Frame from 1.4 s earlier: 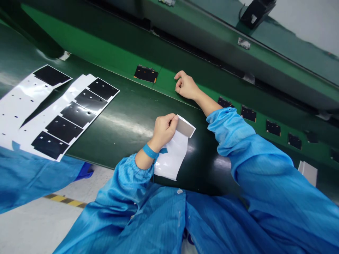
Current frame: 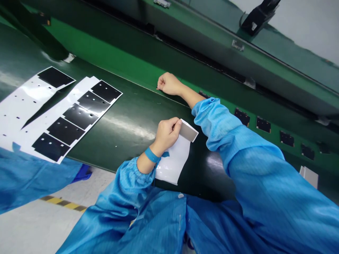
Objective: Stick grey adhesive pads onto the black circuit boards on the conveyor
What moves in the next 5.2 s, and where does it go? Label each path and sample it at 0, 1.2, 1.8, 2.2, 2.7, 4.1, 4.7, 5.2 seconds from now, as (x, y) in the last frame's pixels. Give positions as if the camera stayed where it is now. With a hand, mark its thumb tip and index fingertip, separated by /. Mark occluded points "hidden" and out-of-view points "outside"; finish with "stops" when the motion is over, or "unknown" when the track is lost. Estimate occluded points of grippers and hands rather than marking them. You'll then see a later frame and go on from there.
white backing sheet with a strip of grey pads: (176, 152) (173, 147) (175, 160) (174, 161) (173, 161) (161, 148) (174, 153) (174, 153)
full sheet of grey adhesive pads: (310, 178) (310, 178) (310, 178) (310, 178) (310, 178) (309, 205) (256, 176) (265, 187)
left hand: (182, 121)/(173, 131) (177, 116)/(169, 127) (192, 139)/(182, 139) (191, 139)/(181, 141) (191, 139)/(184, 139) (172, 128)/(169, 111) (235, 164)/(228, 137) (242, 172)/(222, 123)
right hand: (160, 88)/(159, 90) (186, 126)/(185, 121) (195, 139)/(194, 137) (198, 138)/(192, 139) (199, 139)/(195, 142) (297, 187)/(306, 198) (241, 175)/(246, 165) (229, 167)/(225, 147)

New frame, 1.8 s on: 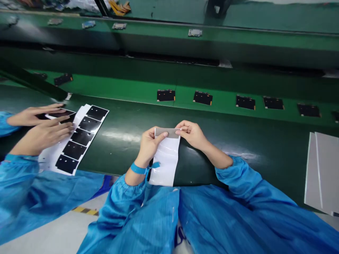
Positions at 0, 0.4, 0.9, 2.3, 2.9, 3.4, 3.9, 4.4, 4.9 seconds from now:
white backing sheet with a strip of grey pads: (165, 157) (166, 158) (163, 158) (156, 149) (159, 150) stops
full sheet of grey adhesive pads: (326, 173) (326, 173) (326, 173) (334, 176) (227, 153) (219, 159) (219, 163) (221, 164) (255, 140)
left hand: (169, 134)/(163, 136) (170, 134)/(164, 138) (168, 134)/(165, 136) (159, 129)/(152, 114) (209, 147)/(199, 123) (212, 152)/(184, 112) (207, 147)/(207, 142) (203, 152)/(207, 149) unknown
right hand: (174, 133)/(176, 131) (178, 132)/(176, 134) (178, 132)/(176, 135) (316, 159)/(332, 169) (226, 156)/(232, 146) (205, 151)/(199, 133) (212, 147)/(212, 146) (217, 149)/(211, 151) (266, 138)/(262, 138)

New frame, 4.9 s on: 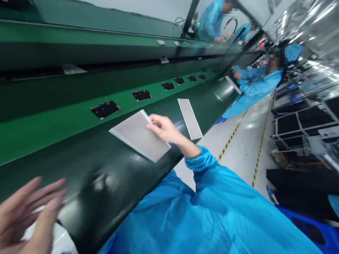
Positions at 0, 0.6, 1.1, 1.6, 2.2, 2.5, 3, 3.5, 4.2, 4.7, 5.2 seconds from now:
white backing sheet with a strip of grey pads: (59, 238) (48, 248) outside outside outside outside outside outside outside outside outside
full sheet of grey adhesive pads: (140, 135) (171, 132) stops
right hand: (146, 128)/(149, 128) (165, 114)/(166, 107) (52, 207)/(49, 209) (39, 207)/(45, 212) (33, 209)/(12, 216) outside outside outside outside outside (24, 148)/outside

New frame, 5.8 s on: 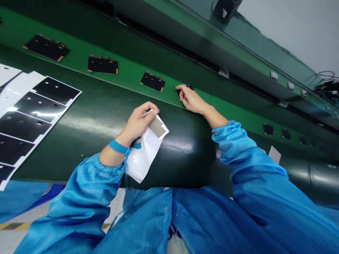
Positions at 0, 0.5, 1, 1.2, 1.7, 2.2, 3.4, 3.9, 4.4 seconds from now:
left hand: (159, 112)/(155, 114) (160, 113)/(156, 115) (160, 113)/(156, 115) (160, 112)/(157, 115) (160, 112)/(156, 114) (157, 108)/(154, 112) (155, 107)/(156, 103) (150, 103)/(150, 102) (155, 111)/(153, 108)
right hand: (178, 100)/(174, 91) (164, 89)/(167, 85) (158, 90)/(159, 89) (161, 90)/(162, 90) (161, 92)/(165, 89) (158, 99)/(165, 102) (153, 94)/(154, 93) (155, 96)/(159, 93) (163, 114)/(162, 114)

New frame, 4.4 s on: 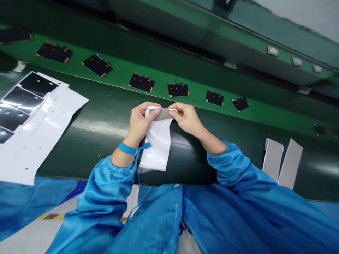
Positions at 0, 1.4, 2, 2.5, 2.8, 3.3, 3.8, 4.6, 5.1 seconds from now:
left hand: (161, 110)/(159, 107) (167, 116)/(162, 120) (167, 116)/(162, 120) (167, 117)/(163, 119) (167, 117)/(163, 120) (168, 118)/(163, 120) stops
right hand: (169, 112)/(169, 112) (176, 113)/(178, 113) (170, 105)/(172, 98) (169, 92)/(168, 86) (173, 94)/(172, 87) (181, 95)/(181, 89) (186, 97)/(186, 90) (187, 94)/(192, 87) (173, 86)/(176, 87)

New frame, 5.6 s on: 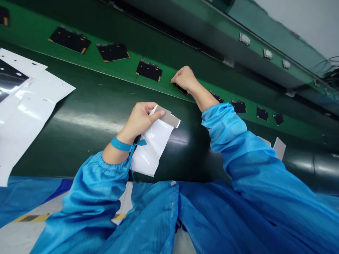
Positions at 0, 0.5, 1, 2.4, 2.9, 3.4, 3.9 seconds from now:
right hand: (170, 81)/(174, 81) (179, 84)/(179, 83) unknown

